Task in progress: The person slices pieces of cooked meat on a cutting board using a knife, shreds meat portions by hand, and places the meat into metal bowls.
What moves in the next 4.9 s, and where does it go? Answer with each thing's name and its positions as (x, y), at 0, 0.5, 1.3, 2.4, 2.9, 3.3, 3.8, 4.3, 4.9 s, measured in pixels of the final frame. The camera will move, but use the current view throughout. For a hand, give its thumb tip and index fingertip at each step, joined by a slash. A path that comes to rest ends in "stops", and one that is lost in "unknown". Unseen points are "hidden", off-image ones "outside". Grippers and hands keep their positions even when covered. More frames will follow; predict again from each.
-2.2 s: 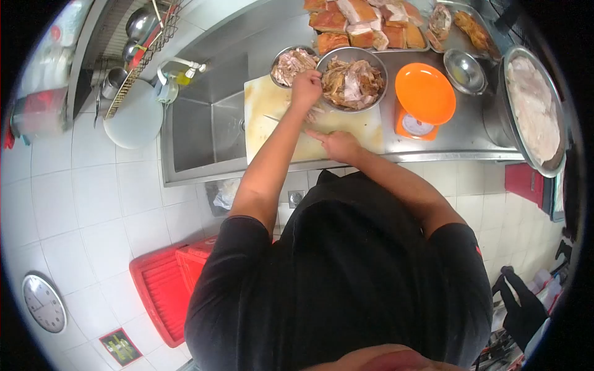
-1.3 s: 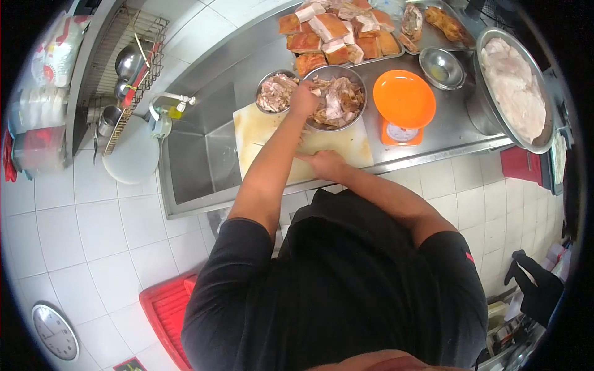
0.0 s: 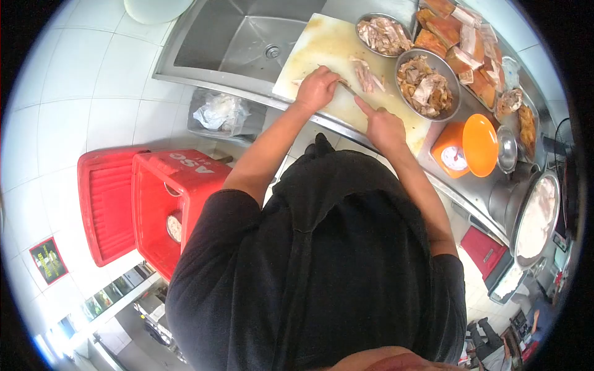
kitchen knife: (343, 85) (389, 112) (394, 99) (344, 70) (347, 59) (346, 82) (358, 85) (339, 67) (341, 84)
pale chunk of cooked meat: (321, 82) (304, 85) (304, 85) (304, 85) (304, 85) (309, 86) (316, 89) (340, 98) (340, 99)
left hand: (334, 84)/(338, 79) (343, 99)/(344, 89) (341, 95)/(352, 94) (327, 101)/(334, 96) (334, 92)/(339, 90) (319, 93)/(318, 88) (314, 99)/(315, 90) (337, 107)/(340, 97) (336, 107)/(338, 100)
right hand: (374, 122)/(358, 99) (415, 143)/(402, 120) (413, 126)/(406, 100) (365, 105)/(362, 82) (364, 91)/(362, 69) (366, 108)/(359, 89) (372, 114)/(370, 94) (358, 103)/(354, 82) (361, 111)/(355, 92)

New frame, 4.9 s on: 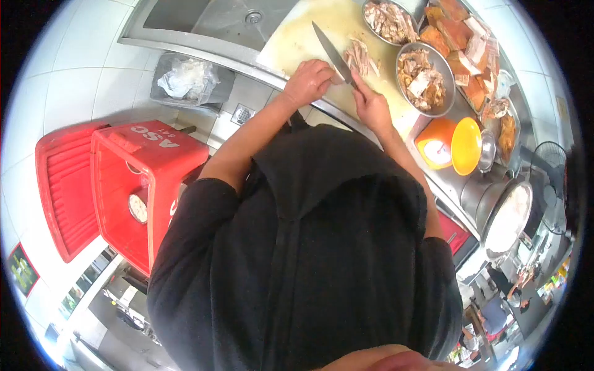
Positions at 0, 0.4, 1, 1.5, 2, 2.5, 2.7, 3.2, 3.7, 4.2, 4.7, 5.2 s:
kitchen knife: (339, 62) (335, 64) (341, 53) (340, 58) (324, 70) (335, 76) (346, 82) (359, 75) (361, 74) (359, 75) (365, 79) (356, 66)
pale chunk of cooked meat: (333, 77) (332, 78) (333, 76) (330, 80) (323, 86) (328, 83) hidden hidden hidden hidden hidden hidden
white fatty slab of cooked meat: (419, 84) (419, 84) (419, 84) (419, 84) (419, 84) (419, 84) (419, 84) (419, 84) (419, 84) (423, 76) (382, 66) (312, 65)
left hand: (327, 85)/(331, 78) (326, 82)/(329, 79) (325, 87)/(325, 84) (322, 89)/(322, 87) (318, 92)/(319, 90) (315, 85)/(317, 83) (296, 85)/(296, 82) (315, 65)/(317, 58) (423, 90)/(428, 76) (424, 88)/(427, 72) (386, 66)/(389, 47) (301, 59)/(301, 44)
right hand: (356, 94)/(353, 73) (351, 95)/(349, 75) (354, 94)/(358, 69) (352, 99)/(356, 74) (341, 107)/(338, 83) (355, 112)/(353, 90) (364, 111)/(362, 91) (368, 109)/(370, 88) (370, 114)/(367, 95) (369, 115)/(364, 99) (371, 106)/(371, 84) (367, 101)/(369, 78)

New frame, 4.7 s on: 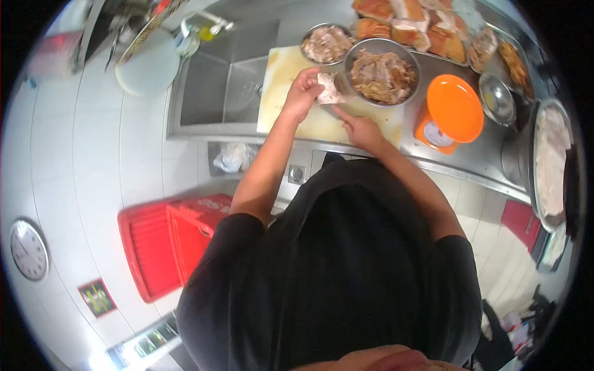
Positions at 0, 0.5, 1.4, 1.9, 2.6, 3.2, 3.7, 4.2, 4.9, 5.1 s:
kitchen knife: (327, 108) (317, 101) (278, 97) (288, 105) (267, 102) (280, 111) (263, 108) (278, 116) (277, 118) (275, 113)
white fatty slab of cooked meat: (329, 89) (297, 116) (297, 112) (294, 115) (291, 116) (292, 119) (290, 119) (290, 121) hidden hidden
left hand: (324, 88)/(320, 71) (284, 116)/(280, 104) (290, 119)/(289, 114) (289, 118)/(290, 116) (285, 122)/(285, 118) (286, 126)/(285, 122) (284, 125)/(283, 121) (283, 123)/(282, 121) (277, 126)/(276, 125) (275, 127)/(273, 125)
right hand: (345, 127)/(334, 108) (341, 124)/(331, 104) (304, 119)/(290, 104) (314, 124)/(301, 110) (294, 123)/(279, 108) (304, 129)/(290, 113) (290, 129)/(276, 113) (302, 133)/(290, 118) (300, 132)/(286, 118) (298, 127)/(284, 113)

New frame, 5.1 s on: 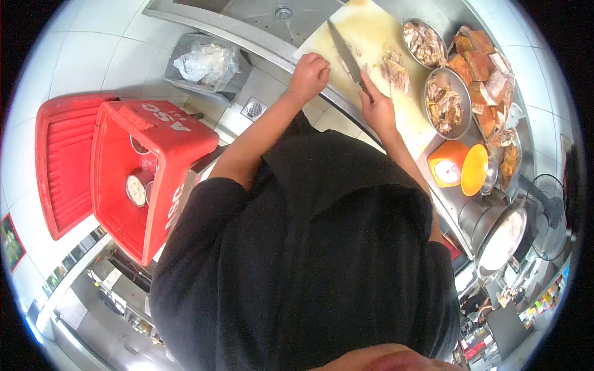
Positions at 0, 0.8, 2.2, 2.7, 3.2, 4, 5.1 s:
kitchen knife: (349, 60) (418, 72) (389, 110) (383, 99) (380, 84) (369, 65) (377, 49)
pinkish-brown piece of cooked meat: hidden hidden (455, 101) (450, 73) (366, 79) (354, 75) (353, 72)
left hand: (327, 68)/(327, 66) (312, 49)/(305, 35) (441, 88)/(446, 85) (430, 59)/(434, 58) (344, 85)/(353, 82) (344, 79)/(347, 73) (347, 75)/(348, 73)
right hand: (361, 91)/(363, 69) (414, 105)/(429, 86) (389, 127)/(391, 112) (391, 124)/(392, 111) (386, 117)/(394, 96) (377, 104)/(381, 83) (375, 92)/(385, 69)

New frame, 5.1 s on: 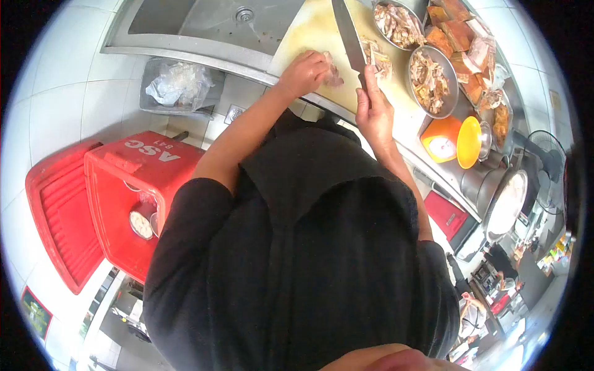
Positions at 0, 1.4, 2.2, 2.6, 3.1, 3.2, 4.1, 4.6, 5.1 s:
kitchen knife: (353, 45) (337, 58) (339, 54) (329, 62) (328, 65) (336, 59) (370, 81) (378, 87) (377, 84)
left hand: (324, 74)/(325, 71) (322, 74)/(322, 73) (318, 74)/(319, 74) (311, 70)/(312, 67) (304, 61)/(303, 55) (300, 59)/(300, 54) (346, 47)/(345, 38) (430, 79)/(436, 69) (429, 59)/(430, 51)
right hand: (359, 91)/(365, 66) (348, 99)/(350, 76) (345, 98)/(349, 75) (340, 102)/(344, 78) (338, 101)/(342, 77) (343, 98)/(349, 74) (377, 116)/(379, 95) (381, 116)/(378, 97) (382, 111)/(381, 91)

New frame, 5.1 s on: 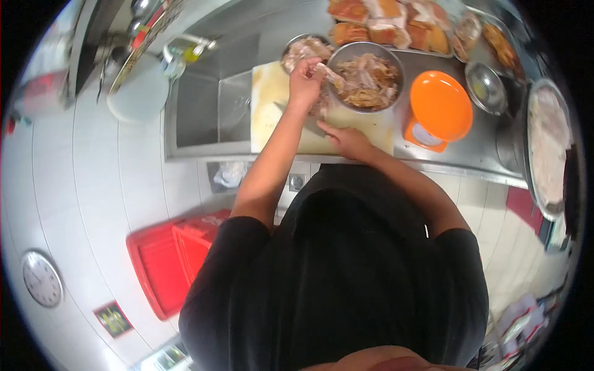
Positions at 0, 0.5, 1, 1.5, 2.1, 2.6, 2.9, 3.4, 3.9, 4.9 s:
kitchen knife: (309, 122) (302, 117) (282, 126) (269, 122) (274, 127) (272, 127) (274, 127) (269, 128) (266, 112) (262, 119)
browned strip of cooked meat: (328, 75) (278, 133) (275, 137) (269, 140) stops
left hand: (323, 69)/(320, 61) (297, 140)/(296, 133) (283, 142)/(281, 135) (278, 143)/(275, 138) (274, 143)/(270, 139) (268, 145)/(264, 141) (271, 150)/(267, 146) (269, 155)/(265, 150) (277, 144)/(273, 138) (277, 143)/(274, 137)
right hand: (330, 140)/(319, 124) (325, 138)/(315, 119) (311, 144)/(297, 129) (301, 143)/(284, 127) (304, 142)/(285, 128) (299, 137)/(280, 123) (302, 144)/(286, 129) (296, 142)/(279, 126) (293, 133)/(278, 116) (291, 141)/(274, 125)

